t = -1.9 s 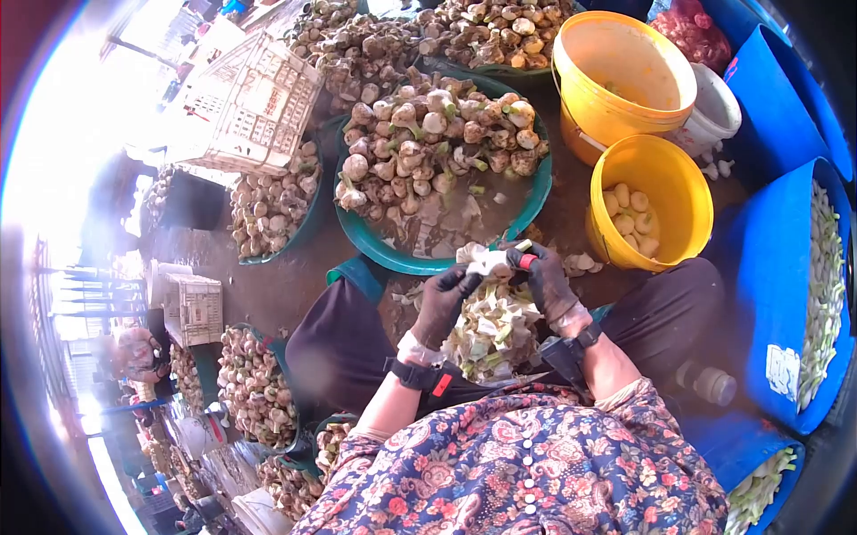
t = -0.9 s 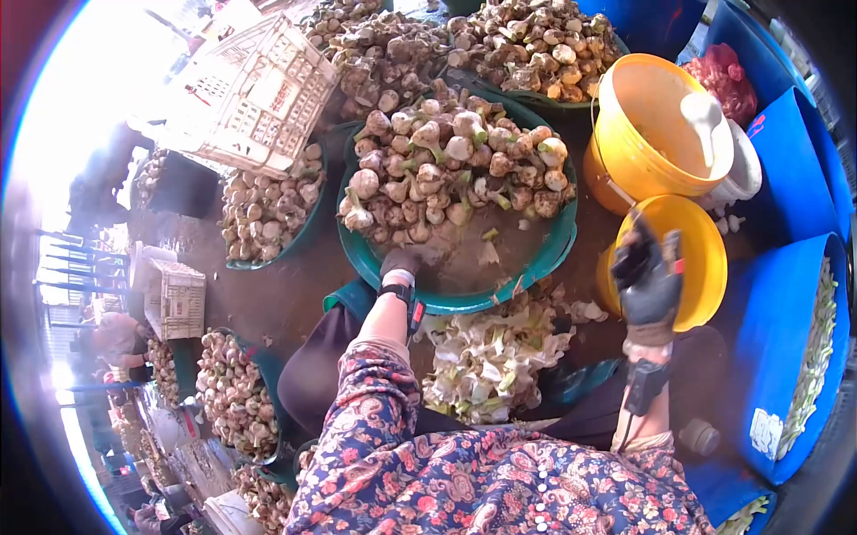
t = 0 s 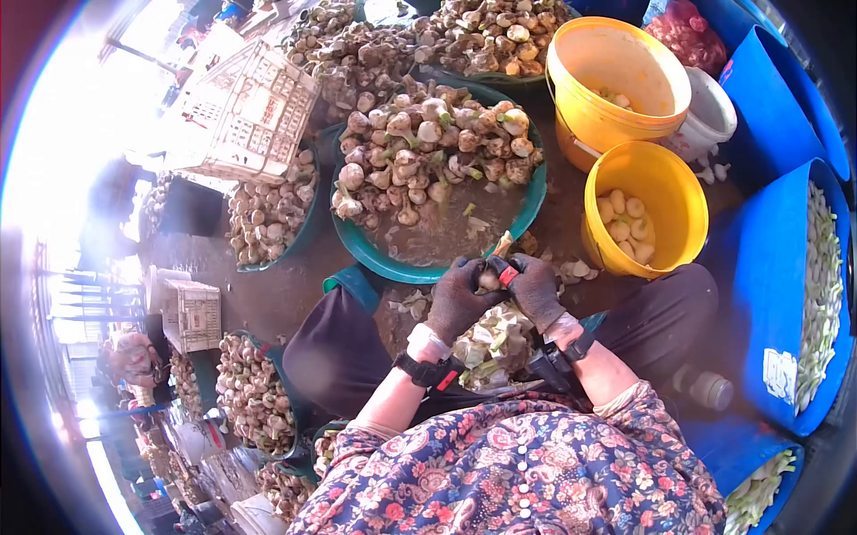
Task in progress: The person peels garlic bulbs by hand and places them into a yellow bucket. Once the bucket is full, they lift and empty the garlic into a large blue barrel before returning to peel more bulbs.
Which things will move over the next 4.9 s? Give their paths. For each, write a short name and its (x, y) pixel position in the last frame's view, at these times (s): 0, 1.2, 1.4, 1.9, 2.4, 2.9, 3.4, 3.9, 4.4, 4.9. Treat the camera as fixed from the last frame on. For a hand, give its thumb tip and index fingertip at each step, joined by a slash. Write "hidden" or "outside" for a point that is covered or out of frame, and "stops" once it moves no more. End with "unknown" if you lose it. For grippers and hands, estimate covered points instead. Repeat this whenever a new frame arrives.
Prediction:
garlic bulb: (489, 280) (484, 284) (478, 276) (493, 259) (487, 272) (496, 297) (484, 279) (486, 283) (502, 258) (503, 239)
left hand: (505, 292)/(490, 264) (472, 282)/(482, 274) (475, 304)/(474, 281) (467, 283)/(456, 267) (471, 274)/(468, 257) (485, 301)/(483, 291) (477, 282)/(471, 273) (476, 282)/(472, 275) (476, 280)/(475, 277) (433, 235)/(416, 233)
right hand: (496, 266)/(503, 270) (495, 298)/(484, 274) (499, 294)/(480, 281) (506, 266)/(505, 252) (499, 271)/(498, 262) (501, 279)/(492, 278) (496, 287)/(491, 275) (497, 292)/(493, 282) (525, 255)/(513, 253) (528, 235)/(521, 232)

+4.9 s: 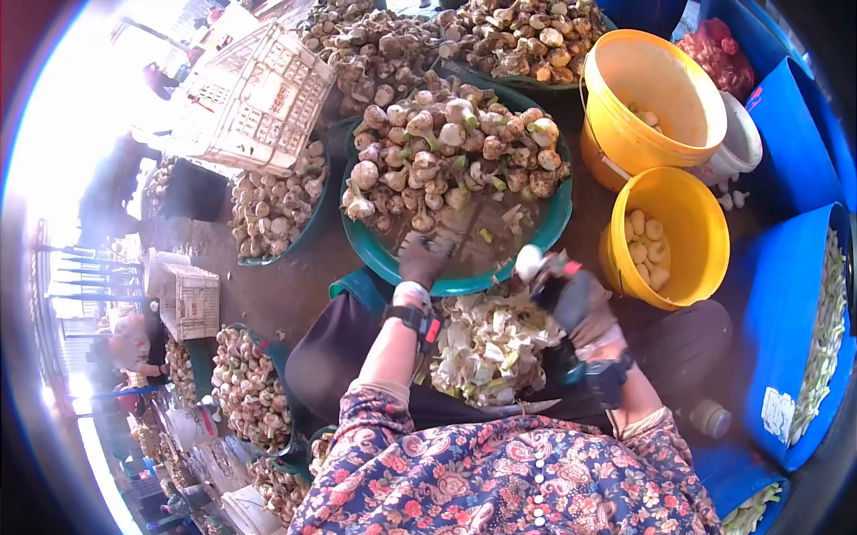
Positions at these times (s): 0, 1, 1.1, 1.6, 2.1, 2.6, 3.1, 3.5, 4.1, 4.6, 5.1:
garlic bulb: hidden (518, 290) (519, 292) (519, 303) (505, 304) (545, 289) (533, 281) (639, 127) hidden hidden hidden
left hand: (450, 247)/(431, 242) (534, 312)/(519, 278) (535, 313)/(521, 279) (512, 307)/(512, 301) (488, 299)/(495, 293) (474, 363)/(467, 352) (496, 271)/(502, 269) (439, 181)/(416, 158) (491, 234)/(471, 215) (502, 256)/(497, 237) (521, 282)/(508, 256)
right hand: (555, 261)/(548, 257) (536, 286)/(535, 289) (544, 280)/(534, 287) (524, 298)/(524, 308) (526, 308)/(516, 290) (558, 269)/(546, 274) (551, 276)/(537, 272) (657, 194)/(613, 184) (571, 248)/(544, 262) (575, 242)/(549, 256) (537, 266)/(540, 265)

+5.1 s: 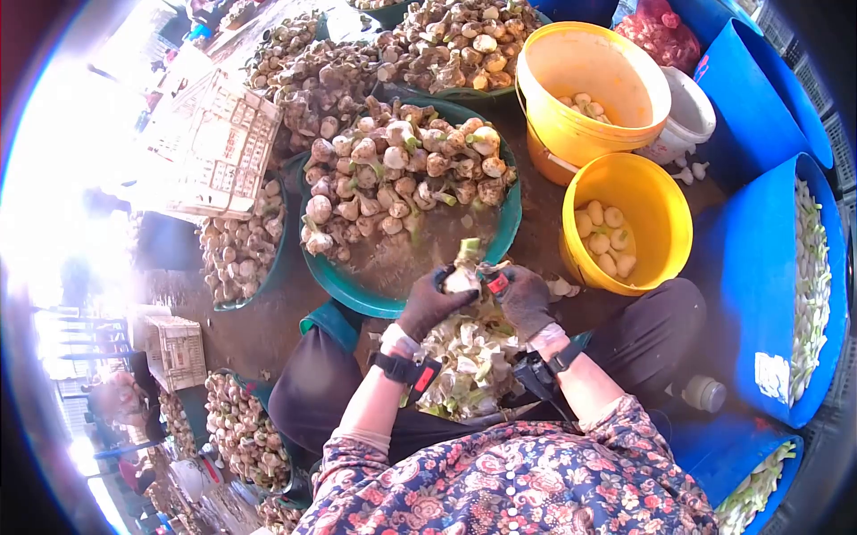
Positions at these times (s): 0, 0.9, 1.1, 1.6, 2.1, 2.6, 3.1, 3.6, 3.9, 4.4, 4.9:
large garlic bulb with green stem: (462, 278) (461, 297) (473, 294) (471, 317) (459, 300) (465, 305) (459, 311) (469, 313) (483, 296) (512, 274) (497, 292)
left hand: (475, 294)/(461, 269) (472, 321)/(460, 295) (484, 323)/(468, 292) (465, 316)/(465, 307) (443, 322)/(442, 309) (484, 338)/(443, 288) (439, 305)/(465, 299) (460, 310)/(467, 296) (464, 325)/(461, 311) (452, 373)/(445, 345) (455, 323)/(453, 312)
right hand: (489, 276)/(494, 274) (490, 289)/(488, 307) (494, 289)/(479, 294) (482, 302)/(474, 304) (480, 303)/(477, 286) (484, 285)/(486, 294) (484, 301)/(480, 302) (478, 300)/(467, 284) (496, 277)/(489, 270) (537, 248)/(517, 262) (525, 257)/(500, 266)

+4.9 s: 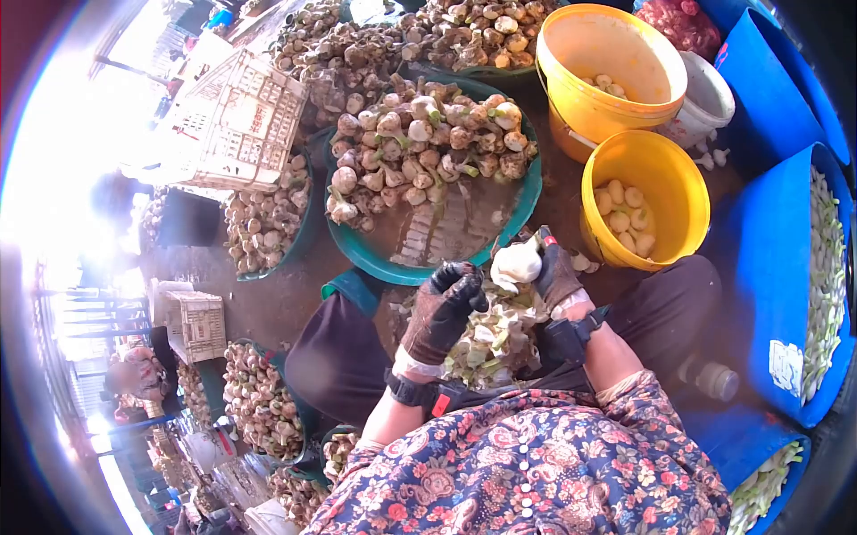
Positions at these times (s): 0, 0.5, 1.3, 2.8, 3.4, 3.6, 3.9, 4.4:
large garlic bulb with green stem: (517, 263) (526, 259) (638, 209) stops
garlic bulb: hidden hidden (453, 202) (488, 274) (473, 272) (473, 271) (499, 250) (499, 264)
left hand: (472, 280)/(471, 270) (527, 325)/(528, 313) (465, 209)/(455, 196) (492, 288)/(488, 277) (459, 268)/(470, 268) (455, 270)/(464, 272) (481, 359)/(477, 343) (495, 281)/(493, 271)
right hand: (544, 226)/(519, 234) (553, 227)/(532, 234) (511, 228)/(509, 236) (492, 276)/(502, 286) (493, 290)/(468, 271) (492, 276)/(483, 262) (519, 240)/(511, 237) (517, 244)/(512, 253)

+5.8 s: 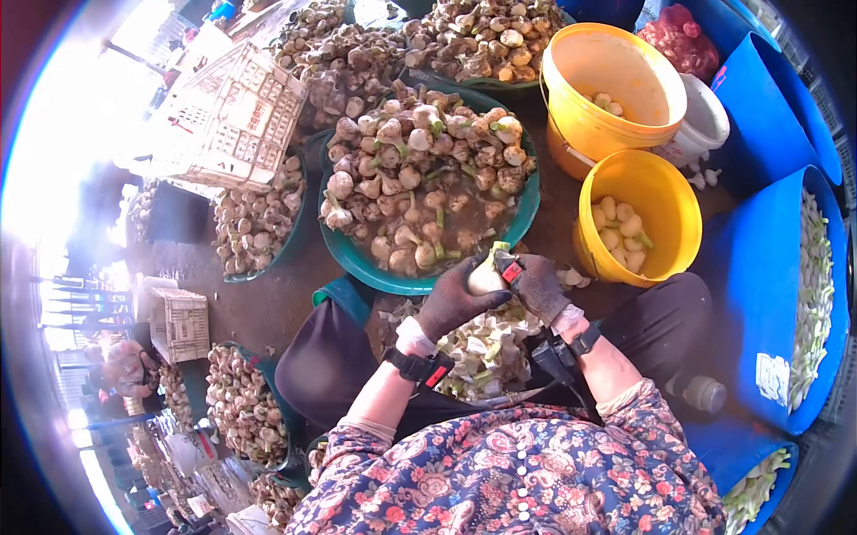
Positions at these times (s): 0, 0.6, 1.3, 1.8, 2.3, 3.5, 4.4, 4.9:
large garlic bulb with green stem: (486, 276) (493, 278) (499, 295) (491, 287) (478, 289) (507, 263) (620, 112) (620, 112)
garlic bulb: hidden hidden hidden hidden hidden hidden (474, 251) (501, 293)
left hand: (503, 291)/(487, 261) (507, 303)/(488, 268) (495, 311)/(489, 304) (475, 290)/(478, 290) (446, 284)/(453, 281) (371, 323)/(376, 311) (493, 261)/(490, 246) (517, 291)/(520, 281)
right hand: (500, 262)/(505, 267) (523, 258)/(485, 285) (501, 283)/(516, 283) (500, 300)/(489, 276) (486, 306)/(480, 280) (540, 247)/(521, 262) (540, 232)/(537, 235) (520, 267)/(505, 273)

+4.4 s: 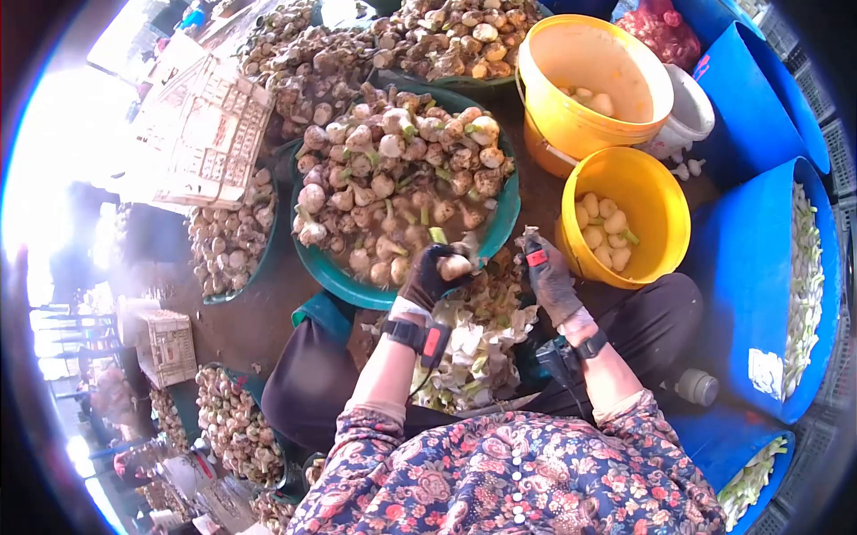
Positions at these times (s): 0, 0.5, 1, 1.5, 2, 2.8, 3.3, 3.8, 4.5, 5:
garlic bulb: (454, 265) (485, 312) (474, 327) (490, 324) (475, 319) (503, 290) (594, 42) hidden hidden hidden
garlic bulb: hidden hidden hidden hidden hidden (455, 265) (457, 248) (476, 311) (480, 320) (471, 320)
left hand: (475, 275)/(470, 258) (501, 311)/(504, 298) (488, 348)/(478, 308) (481, 338)/(481, 317) (460, 323)/(461, 305) (453, 347)/(430, 323) (469, 251)/(456, 245) (494, 326)/(477, 291) (472, 317)/(471, 306) (445, 307)/(446, 299)
right hand: (523, 242)/(520, 244) (503, 283)/(487, 288) (486, 320)/(485, 319) (489, 299)/(491, 317) (483, 336)/(472, 301) (527, 272)/(514, 276) (565, 201)/(529, 224) (485, 284)/(483, 287) (477, 303)/(473, 306) (482, 302)/(476, 287)

